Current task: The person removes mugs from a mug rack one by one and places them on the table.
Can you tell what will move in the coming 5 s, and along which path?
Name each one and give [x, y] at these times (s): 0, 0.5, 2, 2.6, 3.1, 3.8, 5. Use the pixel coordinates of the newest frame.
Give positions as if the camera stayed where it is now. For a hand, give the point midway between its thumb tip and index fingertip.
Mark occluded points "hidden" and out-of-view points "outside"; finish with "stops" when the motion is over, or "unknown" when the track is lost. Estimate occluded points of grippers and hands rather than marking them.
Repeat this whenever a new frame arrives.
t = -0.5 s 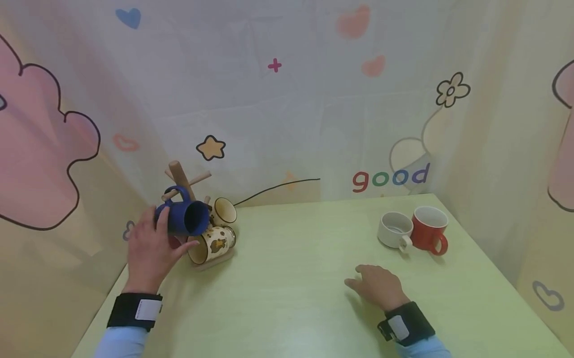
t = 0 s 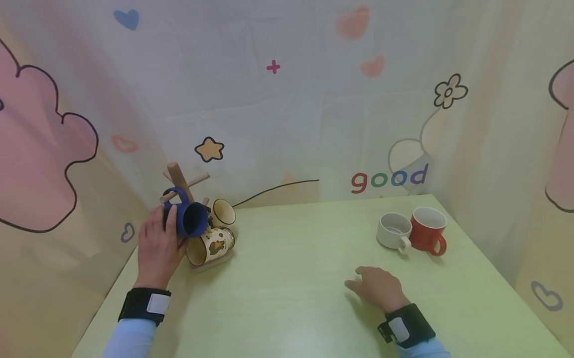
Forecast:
dark blue mug: [186, 218] [186, 218] [197, 223] [249, 228] [277, 252] [308, 293] [315, 258]
left hand: [194, 222] [195, 221] [203, 225] [255, 229] [284, 250] [311, 287] [291, 258]

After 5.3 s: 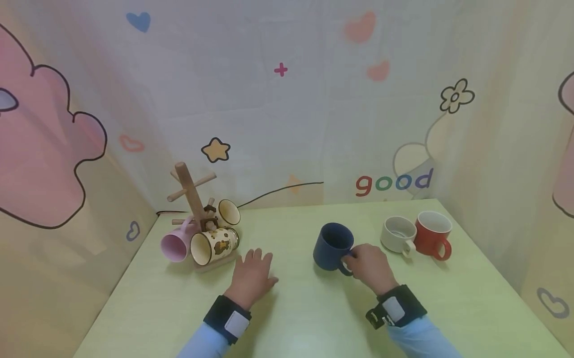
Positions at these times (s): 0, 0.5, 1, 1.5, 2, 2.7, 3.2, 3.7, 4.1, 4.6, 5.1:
dark blue mug: [334, 248] [356, 235] [366, 231] stops
left hand: [279, 264] [273, 277] [275, 278] [276, 282] [275, 283] [271, 285] [269, 284] [267, 271] [253, 258] [227, 255] [219, 246]
right hand: [347, 258] [365, 245] [374, 238] [372, 240] [370, 241] [369, 254] [366, 262] [356, 256] stops

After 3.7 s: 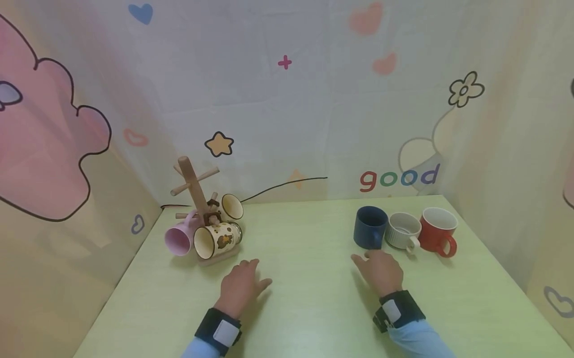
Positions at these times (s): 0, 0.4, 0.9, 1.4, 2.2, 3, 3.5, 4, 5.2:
cream patterned mug with brown handle: [218, 240] [218, 240] [218, 240] [218, 240] [216, 241] [234, 241] [264, 245] [291, 262] [299, 271]
left hand: [269, 266] [256, 253] [231, 250] [222, 240] [217, 237] [237, 240] [269, 243] [293, 258] [302, 266]
right hand: [359, 252] [356, 252] [355, 253] [356, 254] [358, 256] [350, 256] [340, 253] [320, 257] [316, 277]

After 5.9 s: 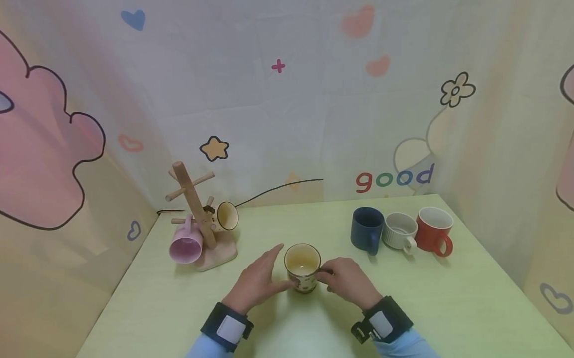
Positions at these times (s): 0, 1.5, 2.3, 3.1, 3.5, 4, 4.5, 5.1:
cream patterned mug with brown handle: [303, 267] [335, 231] stops
left hand: [293, 258] [284, 266] [286, 270] [286, 271] [280, 268] [254, 257] [225, 245] [184, 219]
right hand: [318, 271] [339, 240] [338, 234] [337, 238] [339, 247] [338, 253] [332, 256] [328, 258]

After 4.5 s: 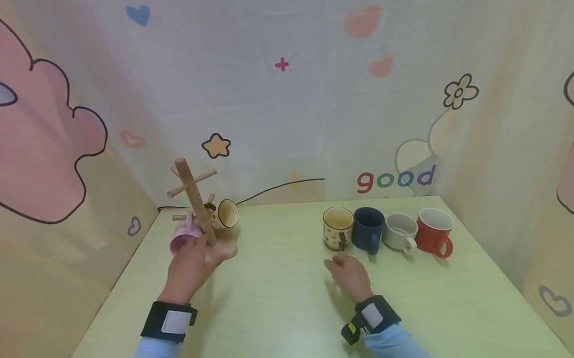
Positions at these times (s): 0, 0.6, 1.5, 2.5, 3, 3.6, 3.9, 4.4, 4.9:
pink mug: [186, 236] [186, 236] [186, 236] [207, 243] stops
left hand: [226, 242] [185, 216] [193, 220] [203, 228] [212, 229] [210, 224] [194, 211] [198, 207] [199, 207]

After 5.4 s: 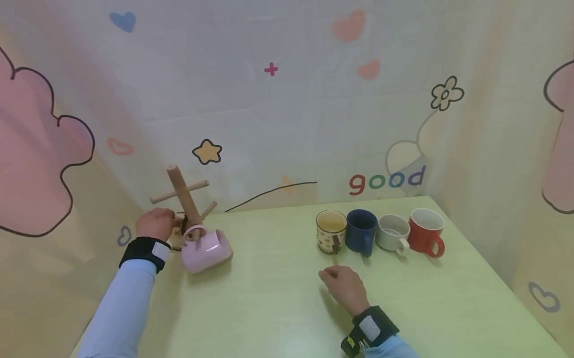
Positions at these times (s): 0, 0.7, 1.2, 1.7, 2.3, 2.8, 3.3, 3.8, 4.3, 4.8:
pink mug: [205, 251] [211, 247] [213, 246] [213, 246] [213, 246] [213, 246] [215, 243] [217, 242] [219, 246] [242, 249]
left hand: [187, 220] [185, 225] [186, 227] [188, 226] [215, 244] [230, 251] [227, 246] [225, 242] [226, 245] [250, 249]

